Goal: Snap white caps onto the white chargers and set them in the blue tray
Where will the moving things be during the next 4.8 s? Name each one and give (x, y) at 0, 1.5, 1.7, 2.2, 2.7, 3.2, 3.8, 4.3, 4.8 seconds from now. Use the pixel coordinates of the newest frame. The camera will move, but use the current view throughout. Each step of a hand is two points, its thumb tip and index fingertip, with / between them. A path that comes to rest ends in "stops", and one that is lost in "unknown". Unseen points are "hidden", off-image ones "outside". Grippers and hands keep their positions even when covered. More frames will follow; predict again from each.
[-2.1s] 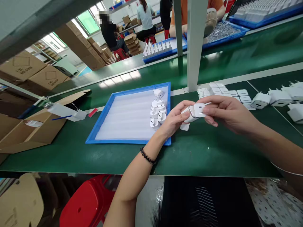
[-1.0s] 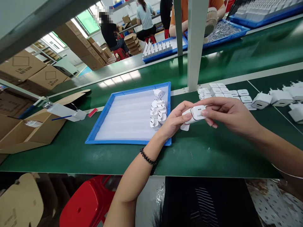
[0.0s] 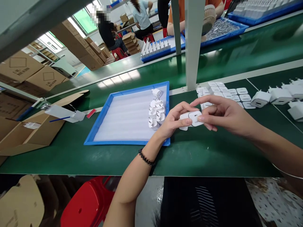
white charger: (189, 119) (190, 125) (190, 124) (190, 122) (190, 122) (188, 123) (191, 127) (191, 120) (172, 103)
white square cap: (196, 118) (194, 127) (195, 124) (195, 122) (193, 122) (192, 124) (194, 128) (196, 120) (174, 99)
left hand: (194, 121)/(194, 114) (189, 128)/(196, 120) (189, 122)/(196, 117) (190, 120)/(195, 116) (187, 118)/(191, 116) (186, 118)/(191, 118) (189, 123)/(192, 123) (196, 116)/(194, 118) (164, 94)/(169, 100)
right hand: (197, 118)/(191, 109) (194, 127)/(189, 117) (194, 124)/(192, 116) (195, 122)/(192, 116) (193, 129)/(189, 119) (193, 133)/(191, 122) (196, 122)/(190, 124) (191, 127)/(194, 120) (196, 110)/(188, 100)

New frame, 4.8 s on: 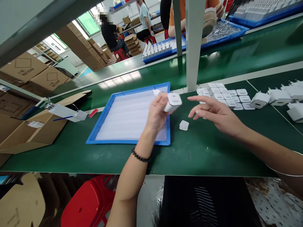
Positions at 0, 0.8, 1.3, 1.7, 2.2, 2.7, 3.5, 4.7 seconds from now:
white charger: (172, 103) (145, 103) (145, 113) stops
white charger: hidden hidden (204, 109) (179, 102) (178, 103) (180, 108) (185, 113) (185, 113)
white square cap: hidden hidden hidden hidden hidden (197, 98) (192, 110) (191, 110)
left hand: (164, 94)/(170, 100) (145, 99)/(143, 100) (199, 121)/(198, 100) (182, 104)/(181, 101) (182, 103)/(181, 102) (184, 106)/(185, 106) (194, 120)/(193, 110) (193, 118)/(191, 111)
right hand: (196, 110)/(188, 100) (249, 95)/(247, 97) (206, 100)/(204, 100) (177, 123)/(181, 119) (183, 118)/(187, 122) (194, 100)/(193, 103) (191, 110)/(189, 105) (191, 110)/(189, 105)

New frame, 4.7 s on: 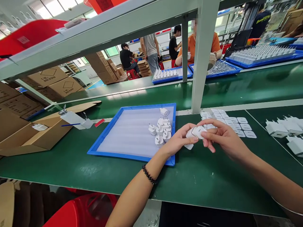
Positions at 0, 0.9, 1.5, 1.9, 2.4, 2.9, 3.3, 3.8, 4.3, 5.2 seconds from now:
white square cap: (199, 132) (200, 134) (200, 134) (200, 136) (201, 137) (201, 137) (201, 138) (201, 138) (201, 137) (198, 133)
left hand: (202, 140)/(199, 132) (202, 141)/(200, 132) (204, 142)/(200, 132) (205, 144)/(201, 135) (206, 146)/(203, 131) (206, 145)/(200, 133) (206, 146)/(201, 134) (206, 145)/(201, 133) (203, 141)/(201, 133) (198, 137)/(197, 130)
right hand: (200, 132)/(197, 127) (199, 134)/(197, 130) (198, 135)/(196, 130) (198, 135)/(198, 126) (198, 137)/(198, 128) (199, 139)/(198, 129) (199, 140)/(198, 130) (199, 139)/(199, 130) (198, 139)/(200, 132) (196, 136)/(203, 133)

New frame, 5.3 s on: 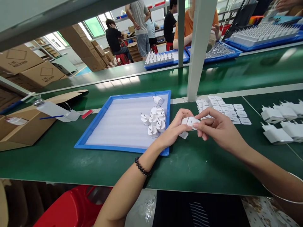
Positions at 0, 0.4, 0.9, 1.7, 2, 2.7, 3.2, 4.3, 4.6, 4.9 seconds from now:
white charger: (188, 122) (190, 125) (187, 138) (186, 131) (190, 123) (189, 131) (187, 131) (190, 129) stops
white square cap: (193, 122) (194, 125) (187, 142) (186, 130) (191, 120) (189, 130) (187, 130) (190, 127) stops
left hand: (193, 127)/(191, 118) (193, 130)/(192, 119) (192, 122)/(191, 123) (190, 115)/(191, 121) (193, 122)/(197, 121) (200, 143)/(197, 134) (197, 137)/(195, 136) (190, 134)/(197, 128) (194, 138)/(197, 128) (190, 132)/(195, 127)
right hand: (191, 126)/(197, 122) (190, 125)/(199, 126) (188, 125)/(192, 139) (183, 134)/(180, 126) (191, 123)/(186, 123) (185, 138)/(190, 134) (185, 138)/(192, 137) (183, 141)/(187, 130) (182, 140)/(186, 129) (183, 140)/(185, 128)

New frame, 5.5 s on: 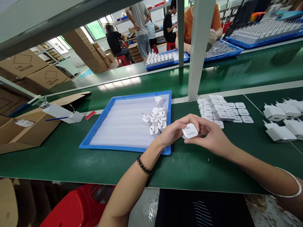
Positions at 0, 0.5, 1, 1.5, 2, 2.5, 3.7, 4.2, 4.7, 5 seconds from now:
white charger: (190, 131) (191, 128) (134, 103) (146, 123) hidden hidden hidden hidden hidden hidden
left hand: (189, 126)/(197, 131) (197, 125)/(197, 128) (146, 102)/(138, 98) (148, 129)/(145, 125) (151, 139)/(150, 128) (153, 130)/(149, 121) (152, 133)/(155, 113) (156, 131)/(156, 114) (157, 130)/(157, 106) (155, 131)/(157, 105)
right hand: (184, 141)/(190, 133) (184, 140)/(190, 131) (202, 107)/(202, 103) (201, 110)/(200, 108) (200, 111)/(200, 111) (200, 111)/(200, 111) (200, 110)/(201, 110) (217, 105)/(220, 103) (246, 103)/(254, 101) (254, 107)/(260, 102)

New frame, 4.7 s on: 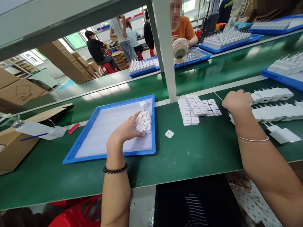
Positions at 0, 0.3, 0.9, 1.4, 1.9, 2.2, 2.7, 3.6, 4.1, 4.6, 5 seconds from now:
white charger: hidden hidden (175, 120) (161, 112) (165, 126) (168, 121) (169, 122) stops
white square cap: (169, 134) (169, 134) (169, 134) (170, 135) (173, 122) (175, 113) (176, 118) (173, 121) (173, 122) stops
left hand: (144, 134)/(141, 112) (141, 135)/(141, 111) (177, 129)/(178, 113) (155, 108)/(167, 111) (163, 111)/(172, 129) (172, 123)/(171, 121) (177, 128)/(173, 120) (177, 128)/(174, 121) (178, 130)/(175, 121) (178, 131)/(176, 122) (179, 133)/(176, 121)
right hand: (216, 100)/(222, 98) (223, 103)/(227, 99) (174, 119)/(173, 111) (167, 140)/(174, 136) (170, 126)/(171, 126) (174, 113)/(176, 114) (174, 117)/(176, 117) (172, 120)/(173, 119) (171, 121)/(173, 119) (171, 124)/(173, 120) (171, 125)/(173, 117)

